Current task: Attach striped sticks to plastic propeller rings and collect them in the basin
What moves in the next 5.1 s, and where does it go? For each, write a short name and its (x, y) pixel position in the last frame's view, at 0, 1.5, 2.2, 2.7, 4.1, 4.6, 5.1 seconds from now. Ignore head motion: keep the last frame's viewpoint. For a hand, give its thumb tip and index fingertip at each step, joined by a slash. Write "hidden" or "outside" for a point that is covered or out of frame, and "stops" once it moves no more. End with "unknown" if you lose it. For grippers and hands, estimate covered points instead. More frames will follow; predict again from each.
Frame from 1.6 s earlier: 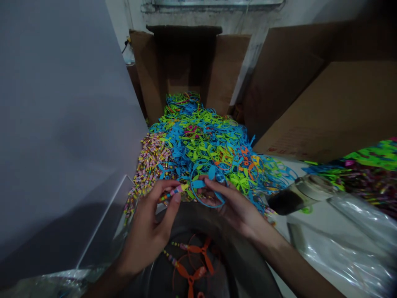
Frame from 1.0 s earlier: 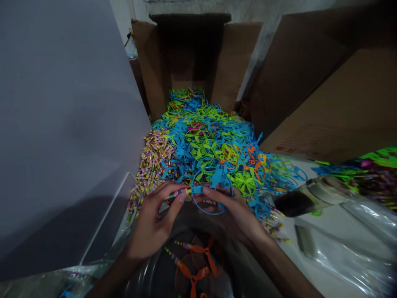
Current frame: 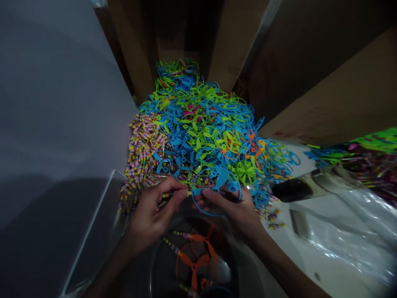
blue propeller ring: (216, 190) (221, 195) (223, 197) (219, 198) hidden hidden hidden
striped stick: (177, 195) (178, 206) (180, 204) (176, 205) hidden hidden hidden
green propeller ring: hidden hidden hidden hidden (233, 155) (202, 181) (206, 185)
striped stick: hidden hidden hidden hidden (155, 186) (171, 210) (179, 204)
left hand: (185, 189)/(185, 198) (188, 200)/(184, 208) (189, 197)/(183, 206) (189, 202)/(185, 209) (158, 193)/(160, 193) (176, 210)/(176, 201) (182, 207)/(190, 192)
right hand: (204, 190)/(202, 193) (211, 196)/(210, 196) (212, 196)/(208, 199) (207, 201)/(205, 198) (237, 150)/(226, 152) (212, 173)/(207, 173) (205, 189)/(204, 185)

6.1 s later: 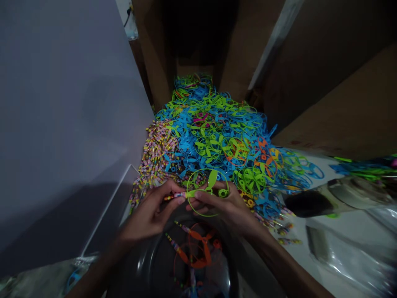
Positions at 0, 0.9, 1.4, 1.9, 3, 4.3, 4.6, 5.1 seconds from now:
green propeller ring: (208, 192) (218, 225) stops
orange propeller ring: hidden hidden hidden (256, 154) (210, 176) (199, 210) (199, 208) (190, 289)
striped stick: hidden hidden hidden (144, 176) (173, 184) (171, 184) (174, 186) (178, 250)
green propeller ring: hidden hidden (249, 178) (247, 159) (205, 186) (200, 209) (202, 207) (210, 185)
left hand: (182, 198)/(185, 196) (149, 186)/(150, 184) (150, 181)/(149, 182) (153, 176)/(151, 177) (185, 179)/(185, 177) (176, 176)/(170, 187) (182, 177)/(176, 188) (162, 183)/(166, 189)
right hand: (197, 191)/(196, 194) (240, 182)/(240, 171) (246, 171)/(243, 169) (243, 153)/(242, 158) (204, 172)/(204, 167) (188, 196)/(184, 204) (190, 199)/(184, 199) (204, 171)/(202, 167)

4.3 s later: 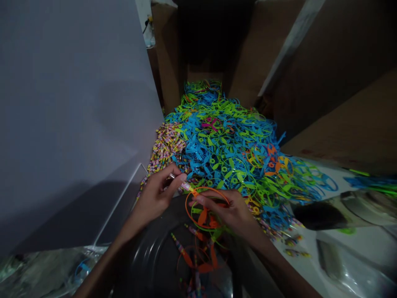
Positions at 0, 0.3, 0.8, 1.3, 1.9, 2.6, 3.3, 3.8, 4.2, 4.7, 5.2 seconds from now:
orange propeller ring: (207, 209) (207, 208) (197, 282) (197, 282) (197, 282) (197, 282) (197, 282) hidden hidden hidden hidden
striped stick: (181, 183) (183, 185) (186, 245) (186, 245) (186, 245) (186, 245) (186, 245) hidden hidden hidden hidden
green propeller ring: (205, 212) (205, 210) (214, 191) (217, 189) (213, 202) (211, 210) (211, 210) (205, 280) stops
striped stick: hidden hidden hidden (164, 183) (184, 183) (180, 188) (181, 190) hidden hidden hidden hidden
green propeller ring: hidden hidden hidden hidden hidden hidden hidden hidden (258, 153) (258, 141) (223, 186)
striped stick: hidden hidden hidden hidden hidden hidden hidden hidden (158, 173) (174, 173) (185, 182)
left hand: (186, 176)/(180, 186) (191, 178)/(184, 188) (172, 182)/(174, 188) (171, 183)/(168, 188) (192, 184)/(190, 186) (192, 192)/(187, 195) (193, 197)/(189, 199) (173, 188)/(175, 183) (167, 174)/(163, 166) (179, 173)/(170, 176) (196, 183)/(193, 183)
right hand: (197, 195)/(192, 203) (197, 199)/(191, 199) (213, 173)/(209, 169) (211, 176)/(209, 174) (200, 192)/(201, 200) (199, 198)/(200, 206) (197, 199)/(197, 204) (226, 181)/(236, 159) (247, 160)/(264, 143) (258, 145)/(251, 147) (222, 184)/(222, 187)

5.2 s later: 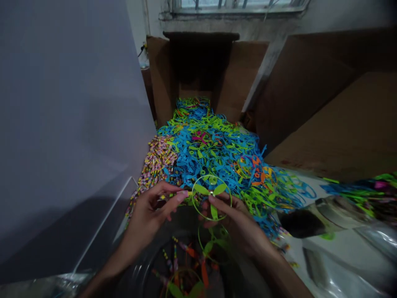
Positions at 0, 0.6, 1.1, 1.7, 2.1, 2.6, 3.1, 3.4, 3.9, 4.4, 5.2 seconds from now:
green propeller ring: (212, 197) (216, 185) (222, 192) (227, 202) (221, 228) (225, 271) stops
striped stick: (176, 195) (190, 215) (184, 216) (185, 219) (174, 230) hidden hidden hidden hidden hidden hidden
green propeller ring: hidden hidden hidden hidden hidden (211, 174) (223, 168) (215, 180) (212, 183) (215, 186) (223, 194)
striped stick: hidden hidden hidden hidden hidden hidden hidden (155, 187) (193, 210) (195, 215) (194, 219)
left hand: (185, 196)/(183, 195) (196, 218)/(197, 214) (192, 215)/(194, 217) (197, 215)/(198, 218) (172, 211)/(179, 215) (144, 199)/(149, 196) (146, 185)/(146, 187) (158, 184)/(150, 191) (193, 215)/(201, 204) (193, 222)/(198, 214) (193, 225)/(199, 217)
right hand: (210, 196)/(210, 199) (211, 188)/(200, 187) (208, 198)/(197, 196) (210, 203)/(197, 199) (267, 182)/(235, 173) (208, 180)/(205, 181) (232, 162)/(231, 166) (214, 183)/(215, 183) (210, 184)/(208, 184) (214, 184)/(201, 179) (214, 193)/(196, 192)

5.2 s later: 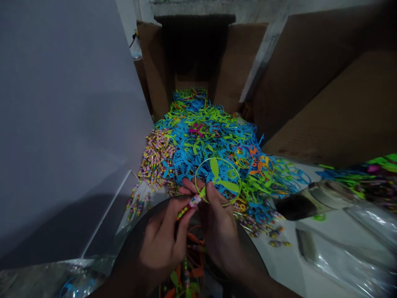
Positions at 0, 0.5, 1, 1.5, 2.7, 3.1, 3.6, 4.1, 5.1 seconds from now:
green propeller ring: (218, 181) (211, 175) hidden hidden (192, 277) (192, 277) hidden hidden hidden
striped stick: (190, 205) (179, 202) hidden hidden hidden hidden hidden hidden hidden
blue propeller ring: hidden hidden (198, 169) (205, 168) (209, 226) (205, 230) (210, 254) stops
striped stick: hidden hidden hidden (149, 173) (180, 207) (180, 214) (186, 234) stops
blue propeller ring: hidden hidden hidden hidden hidden hidden hidden (189, 170) (197, 205)
striped stick: hidden hidden hidden hidden hidden hidden hidden (154, 191) (174, 190)
left hand: (190, 211)/(195, 204) (178, 210)/(184, 199) (146, 200)/(145, 197) (153, 177)/(152, 176) (188, 209)/(185, 213) (189, 220)/(184, 220) (158, 196)/(154, 195) (159, 188)/(158, 192) (180, 188)/(182, 187)
right hand: (208, 181)/(191, 181) (235, 167)/(202, 169) (191, 172)/(191, 171) (207, 154)/(209, 160) (196, 219)/(201, 226) (193, 226)/(197, 228) (192, 183)/(188, 175) (184, 176)/(181, 175) (191, 192)/(191, 187)

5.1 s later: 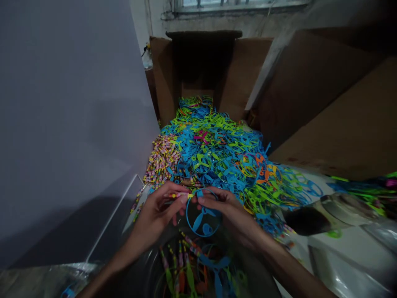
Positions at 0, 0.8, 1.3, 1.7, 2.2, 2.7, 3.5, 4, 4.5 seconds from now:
blue propeller ring: (204, 213) (207, 230) (211, 246) (209, 251) (212, 261) (212, 261) hidden hidden hidden
striped stick: (180, 195) (179, 207) (181, 220) (180, 227) (190, 241) (190, 241) hidden hidden hidden
blue propeller ring: hidden hidden hidden hidden hidden hidden (208, 164) (203, 180) (197, 207)
striped stick: hidden hidden hidden hidden hidden hidden hidden (144, 193) (163, 187)
left hand: (189, 195)/(189, 194) (190, 211)/(186, 215) (186, 226)/(184, 227) (186, 233)/(181, 236) (159, 185)/(160, 189) (145, 212)/(145, 212) (147, 202)/(148, 203) (147, 203)/(148, 204) (171, 178)/(170, 181)
right hand: (199, 198)/(198, 193) (195, 220)/(200, 227) (193, 232)/(199, 236) (188, 237)/(196, 239) (195, 203)/(194, 207) (192, 173)/(187, 169) (208, 149)/(208, 155) (204, 166)/(205, 169) (192, 194)/(196, 198)

